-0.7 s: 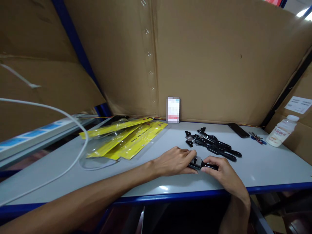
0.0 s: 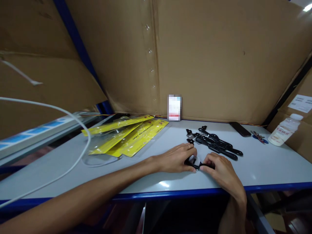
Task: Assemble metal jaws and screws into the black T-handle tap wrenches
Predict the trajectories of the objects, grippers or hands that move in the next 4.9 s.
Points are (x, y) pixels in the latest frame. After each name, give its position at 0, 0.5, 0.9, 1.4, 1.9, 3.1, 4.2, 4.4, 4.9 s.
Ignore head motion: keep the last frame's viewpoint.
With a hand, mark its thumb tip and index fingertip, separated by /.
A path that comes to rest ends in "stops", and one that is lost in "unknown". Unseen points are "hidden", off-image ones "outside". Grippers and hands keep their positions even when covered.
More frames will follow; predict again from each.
small black clamp cap: (190, 141) (190, 141) (190, 141) (190, 141) (190, 142) (196, 154) (194, 159) stops
left hand: (195, 171)/(194, 159) (195, 168)/(196, 160) (195, 167)/(197, 157) (196, 167)/(197, 159) (182, 142)/(191, 143) (195, 151)/(195, 152) (194, 150)/(200, 150) (192, 150)/(197, 153) (196, 133)/(197, 132)

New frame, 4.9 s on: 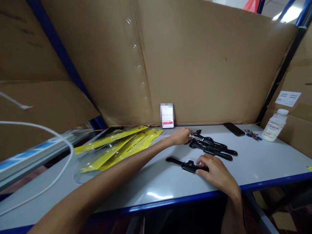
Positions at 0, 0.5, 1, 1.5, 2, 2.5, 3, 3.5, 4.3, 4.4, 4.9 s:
left hand: (191, 138)/(192, 136) (194, 138)/(194, 137) (192, 135)/(192, 135) (184, 158)/(183, 161) (188, 163)/(186, 167) (186, 163)/(183, 167) (187, 162)/(187, 165) (190, 161)/(189, 165) (189, 161)/(190, 164) (188, 161)/(190, 164) (187, 162)/(189, 166)

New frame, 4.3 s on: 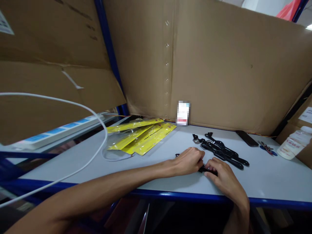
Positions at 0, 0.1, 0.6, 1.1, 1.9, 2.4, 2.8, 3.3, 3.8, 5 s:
left hand: (198, 161)/(199, 164) (198, 161)/(199, 164) (197, 161)/(198, 166) (196, 162)/(198, 165) (196, 162)/(198, 166) (200, 162)/(198, 168) (197, 160)/(199, 164) (198, 163)/(199, 166) (197, 160)/(200, 162) (193, 170)/(198, 164)

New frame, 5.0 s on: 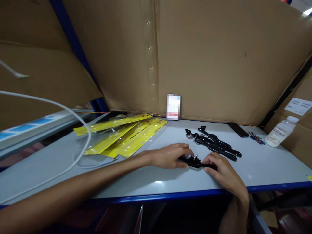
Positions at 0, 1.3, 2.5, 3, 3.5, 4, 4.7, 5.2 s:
black two-handled tool body: (195, 164) (193, 161) (193, 157) stops
left hand: (187, 166)/(193, 160) (192, 156)/(188, 156) (190, 152)/(192, 153) (192, 148)/(193, 152) (192, 149)/(193, 152) (191, 150)/(191, 152) (194, 152)/(194, 155) (191, 148)/(195, 153)
right hand: (207, 168)/(204, 167) (201, 167)/(200, 168) (197, 162)/(196, 161) (196, 161)/(195, 161) (195, 161)/(194, 156) stops

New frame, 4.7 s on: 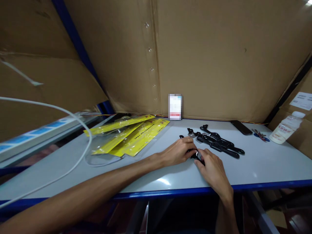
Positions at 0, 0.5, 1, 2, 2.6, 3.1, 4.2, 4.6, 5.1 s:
left hand: (196, 150)/(197, 153) (193, 147)/(197, 151) (193, 147)/(198, 150) (188, 149)/(195, 154) (191, 146)/(193, 147) (194, 149)/(193, 147) (186, 149)/(193, 155) stops

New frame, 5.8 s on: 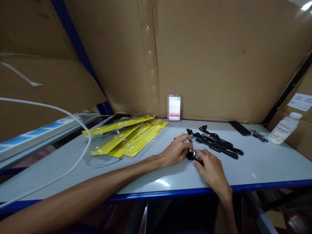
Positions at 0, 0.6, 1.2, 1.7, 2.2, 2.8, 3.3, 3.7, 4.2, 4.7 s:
left hand: (184, 149)/(193, 152) (192, 151)/(188, 151) (188, 148)/(188, 152) (189, 149)/(186, 152) (185, 146)/(187, 151) (187, 147)/(187, 151) (187, 147)/(192, 150) (192, 148)/(190, 147) (190, 150)/(190, 152) (197, 159)/(202, 150)
right hand: (196, 160)/(193, 154) (196, 160)/(193, 156) (197, 161)/(196, 160) (197, 161)/(196, 160) (197, 160)/(195, 158) (197, 159)/(196, 151) (197, 160)/(194, 154) (197, 160)/(194, 155) (197, 160)/(195, 155) (213, 152)/(210, 146)

